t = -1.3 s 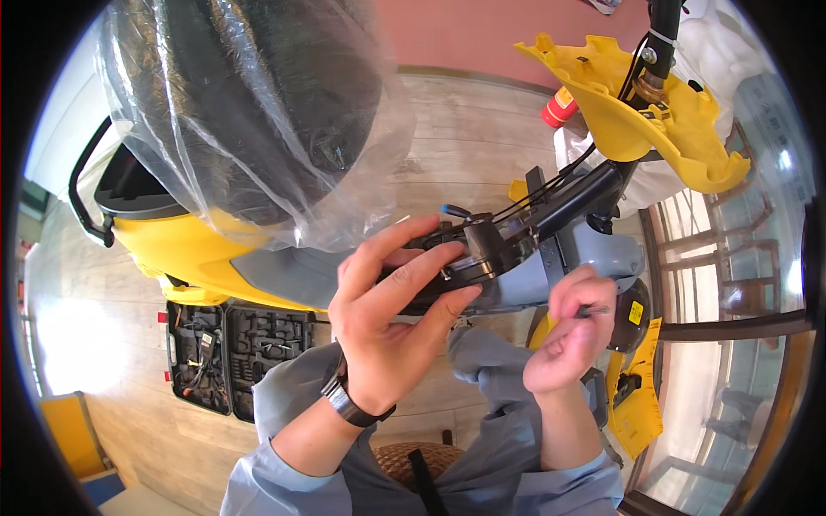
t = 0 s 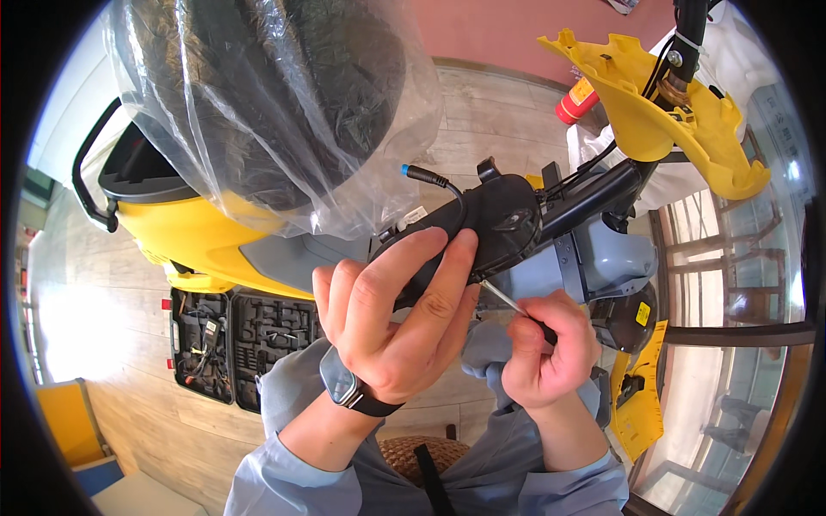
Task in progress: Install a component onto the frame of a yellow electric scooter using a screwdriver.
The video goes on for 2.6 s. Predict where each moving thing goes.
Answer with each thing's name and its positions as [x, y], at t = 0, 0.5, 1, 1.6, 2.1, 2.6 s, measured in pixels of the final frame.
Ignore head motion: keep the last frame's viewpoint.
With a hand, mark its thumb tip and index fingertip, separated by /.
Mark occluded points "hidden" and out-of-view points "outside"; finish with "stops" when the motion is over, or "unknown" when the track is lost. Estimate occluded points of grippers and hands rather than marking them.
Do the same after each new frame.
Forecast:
black oval scooter display unit with cable: [458, 241] [465, 244] [471, 245] [490, 278] [530, 260] [506, 264]
black-handled screwdriver: [527, 315] [522, 314] [544, 325] [587, 265] [619, 269] [637, 283]
left hand: [440, 283]/[460, 240] [440, 288]/[466, 243] [477, 274]/[466, 234] [485, 278]/[482, 244] [496, 288]/[452, 204] [461, 268]/[437, 224]
right hand: [508, 312]/[525, 306] [512, 314]/[521, 313] [531, 314]/[533, 318] [514, 287]/[566, 272] [577, 255]/[605, 265] [587, 265]/[622, 270]

